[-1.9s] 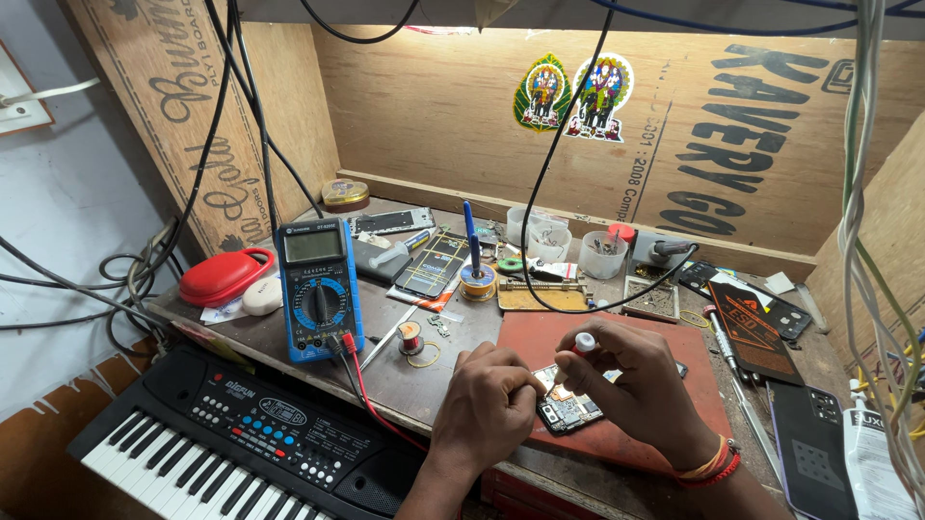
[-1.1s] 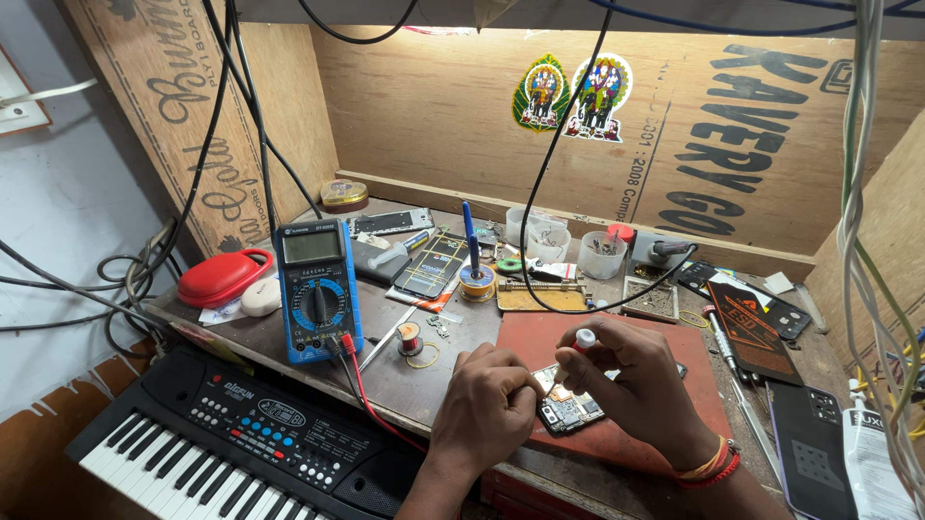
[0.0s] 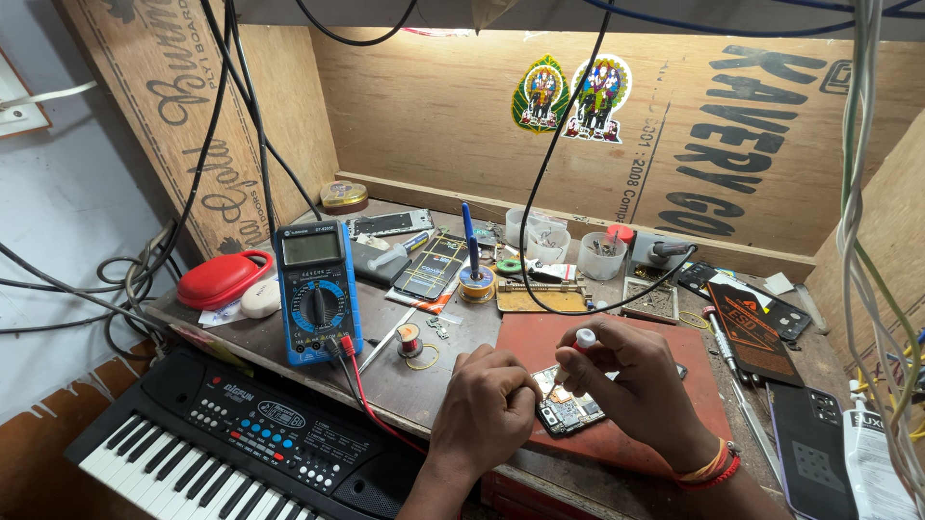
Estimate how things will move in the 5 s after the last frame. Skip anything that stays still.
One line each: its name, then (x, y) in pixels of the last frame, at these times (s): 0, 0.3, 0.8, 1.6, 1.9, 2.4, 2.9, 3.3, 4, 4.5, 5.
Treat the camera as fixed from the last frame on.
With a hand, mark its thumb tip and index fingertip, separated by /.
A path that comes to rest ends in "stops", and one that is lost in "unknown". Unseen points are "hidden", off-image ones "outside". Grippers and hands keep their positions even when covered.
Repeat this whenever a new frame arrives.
red precision screwdriver with white cap: (580, 348) (577, 351) (584, 340) (581, 340) (581, 340) (582, 342) (586, 341) (587, 342) (583, 345) (594, 334) (624, 316)
left hand: (519, 384)/(526, 405) (519, 387)/(525, 407) (520, 387)/(529, 404) (520, 383)/(529, 403) (521, 383)/(532, 403) (521, 383)/(530, 403) (519, 383)/(527, 404) (519, 385)/(527, 404) (530, 396)/(529, 409) (539, 396)/(531, 405) (541, 378)/(535, 387)
right hand: (565, 357)/(566, 351) (563, 359)/(564, 354) (570, 349)/(570, 349) (567, 348)/(567, 347) (566, 348)/(568, 347) (568, 350)/(568, 348) (571, 349)/(571, 347) (571, 350)/(570, 349) (569, 353)/(569, 350) (578, 340)/(579, 336) (607, 318)/(596, 319)

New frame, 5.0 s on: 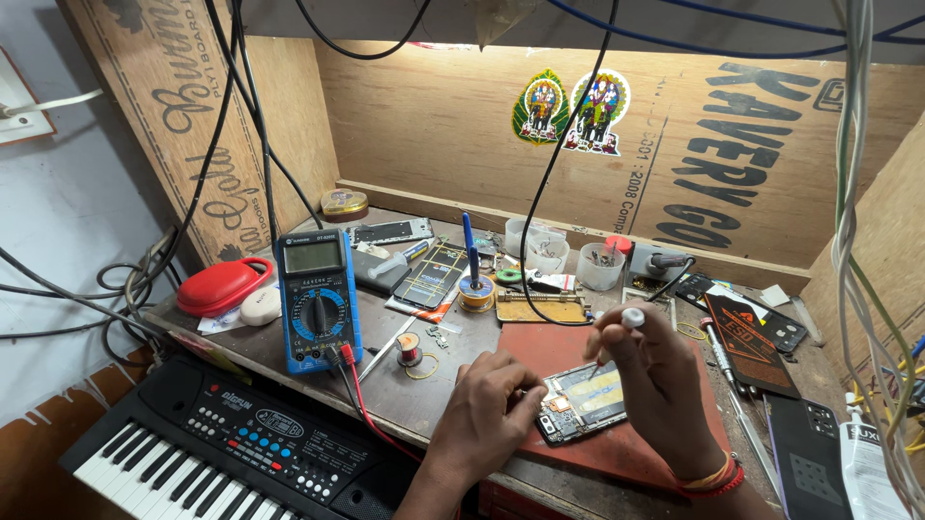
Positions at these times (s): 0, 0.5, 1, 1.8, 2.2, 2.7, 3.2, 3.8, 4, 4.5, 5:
red precision screwdriver with white cap: (623, 331) (564, 397) (555, 405) (553, 411) (571, 375) (571, 372) (577, 373) (568, 394) (567, 400) (561, 409) (552, 420)
left hand: (540, 391)/(534, 400) (520, 373)/(522, 358) (520, 375)/(521, 352) (522, 376)/(521, 357) (535, 388)/(528, 375) (544, 391)/(532, 385) (544, 389)/(533, 388) (523, 387)/(526, 368) (518, 386)/(525, 362) (512, 386)/(522, 358) (509, 387)/(522, 357)
right hand: (606, 333)/(595, 333) (555, 411)/(555, 397) (552, 420)/(548, 392) (554, 426)/(540, 402) (552, 384)/(560, 372) (548, 378)/(557, 385) (550, 382)/(553, 386) (558, 407)/(553, 387) (562, 417)/(544, 392) (564, 425)/(544, 399) (558, 427)/(552, 412)

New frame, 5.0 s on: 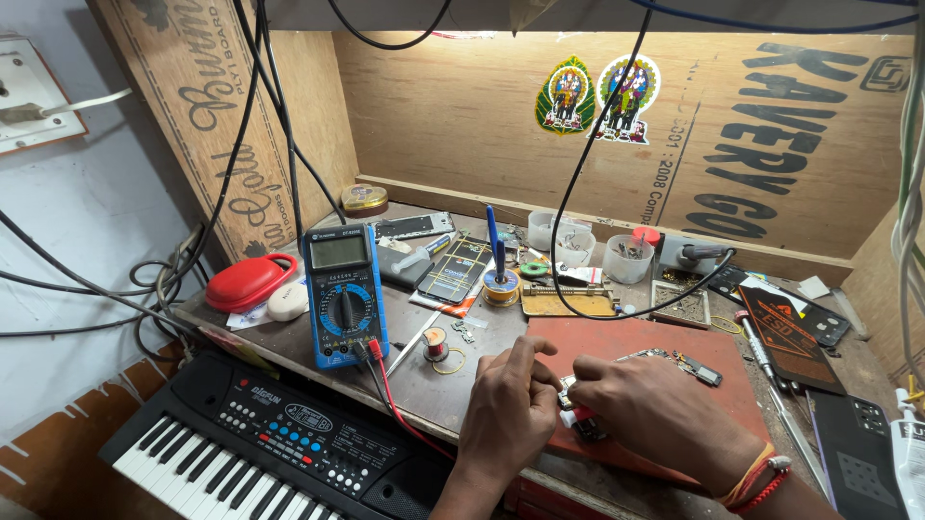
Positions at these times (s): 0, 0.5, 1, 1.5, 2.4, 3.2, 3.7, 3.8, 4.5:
red precision screwdriver with white cap: (581, 415) (586, 407) (603, 424) (597, 426) (606, 422) (595, 397) (589, 403) (588, 402) (599, 415)
right hand: (587, 421)/(581, 406) (594, 415)/(580, 399) (601, 442)/(577, 418) (590, 441)/(568, 412) (610, 431)/(572, 398) (602, 416)/(578, 390) (602, 414)/(579, 390) (603, 409)/(579, 388) (600, 420)/(577, 400)

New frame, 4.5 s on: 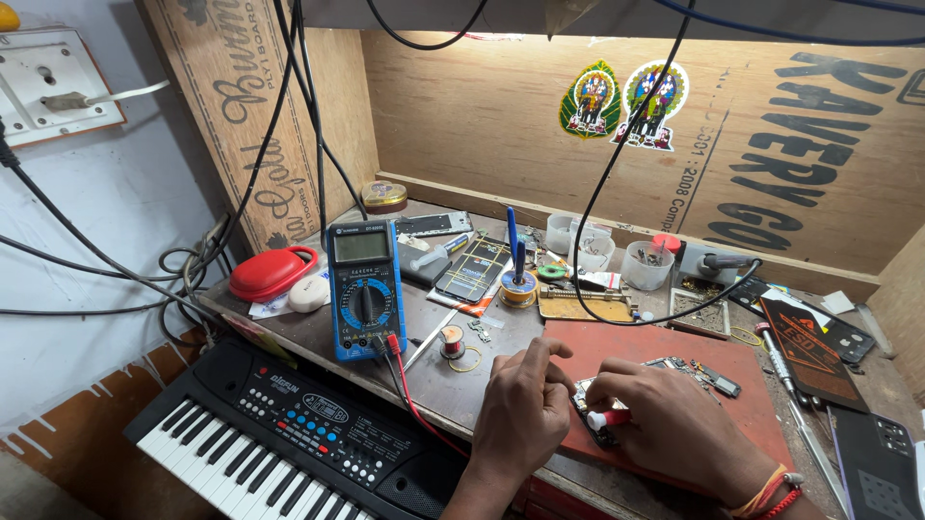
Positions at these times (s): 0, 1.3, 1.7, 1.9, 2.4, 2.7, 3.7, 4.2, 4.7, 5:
red precision screwdriver with white cap: (614, 417) (627, 380) (645, 382) (613, 418) (621, 379) (630, 370) (637, 366) (640, 376) (620, 392) (635, 373)
left hand: (550, 381)/(565, 353) (591, 390)/(580, 387) (574, 371)/(565, 372) (571, 368)/(562, 368) (574, 380)/(568, 376) (589, 396)/(577, 384) (590, 393)/(583, 383) (582, 386)/(576, 384) (586, 390)/(577, 387) (598, 398)/(586, 392)
right hand: (615, 423)/(592, 402) (592, 382)/(597, 381) (594, 396)/(600, 392) (596, 438)/(603, 427) (595, 391)/(597, 386) (593, 378)/(597, 389) (595, 381)/(601, 394) (606, 404)/(614, 401) (603, 404)/(607, 390) (604, 386)/(604, 395)

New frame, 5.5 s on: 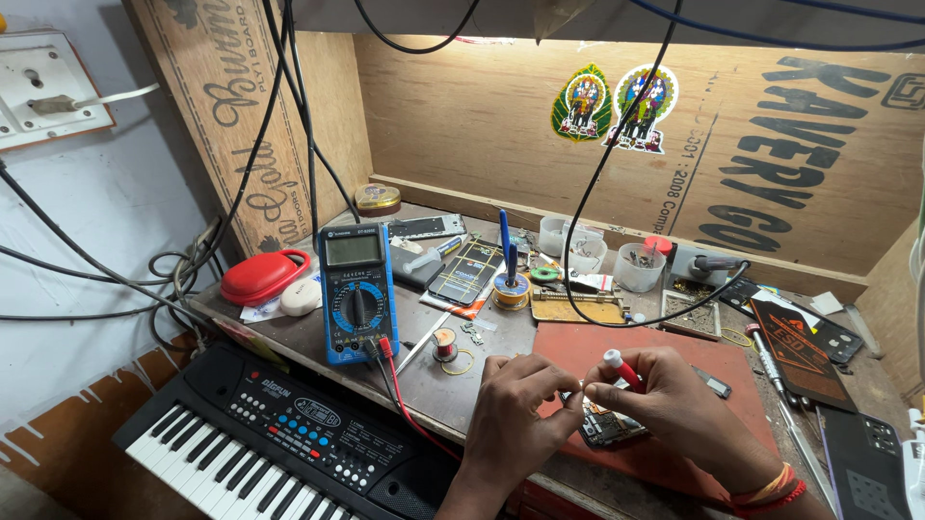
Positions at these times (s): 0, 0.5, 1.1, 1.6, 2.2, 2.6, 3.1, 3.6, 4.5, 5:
red precision screwdriver with white cap: (627, 373) (625, 372) (618, 376) (603, 395) (599, 410) (599, 411) (602, 412) (606, 393) (616, 378) (624, 373)
left hand: (581, 399)/(571, 396) (579, 401)/(571, 396) (583, 400)/(573, 396) (560, 379)/(561, 368) (556, 378)/(561, 368) (555, 377)/(561, 367) (555, 377)/(562, 369) (562, 381)/(565, 374) (587, 399)/(576, 387) (583, 393)/(572, 393)
right hand: (591, 392)/(588, 397) (589, 392)/(586, 397) (586, 387)/(589, 398) (597, 409)/(590, 385) (599, 426)/(584, 395) (599, 426)/(586, 395) (597, 430)/(579, 399) (597, 409)/(586, 381) (591, 382)/(601, 383) (589, 386)/(595, 397)

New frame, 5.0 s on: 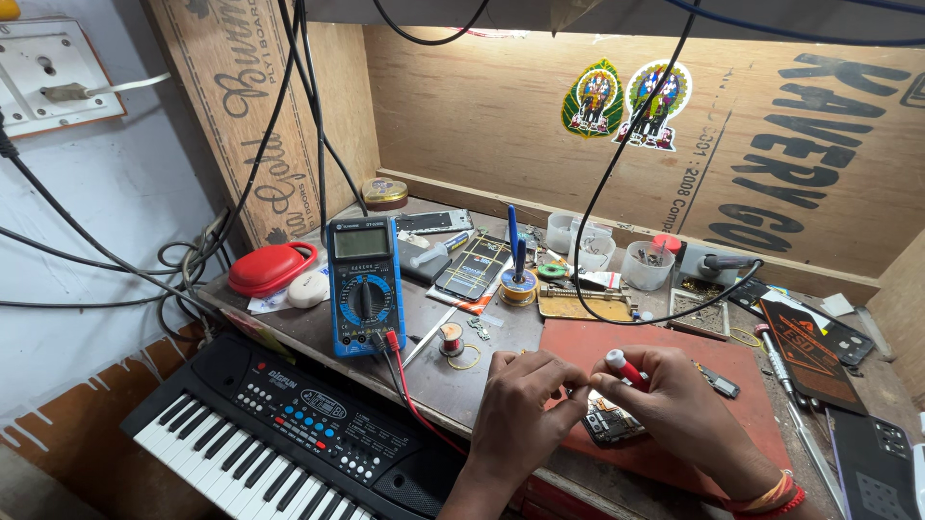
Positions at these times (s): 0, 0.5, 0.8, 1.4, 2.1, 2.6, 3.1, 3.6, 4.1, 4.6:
red precision screwdriver with white cap: (630, 371) (637, 367) (636, 368) (618, 387) (601, 399) (593, 400) (592, 398) (587, 398) (585, 398) (611, 365)
left hand: (589, 390)/(578, 389) (593, 391)/(583, 388) (592, 392)/(583, 388) (588, 381)/(582, 376) (574, 369)/(573, 364) stops
right hand: (595, 383)/(600, 394) (600, 385)/(595, 391) (600, 384)/(596, 394) (594, 403)/(607, 394) (606, 413)/(600, 396) (606, 416)/(604, 394) (601, 407)/(600, 394) (602, 410)/(599, 393) (613, 400)/(605, 393) (602, 393)/(598, 363)

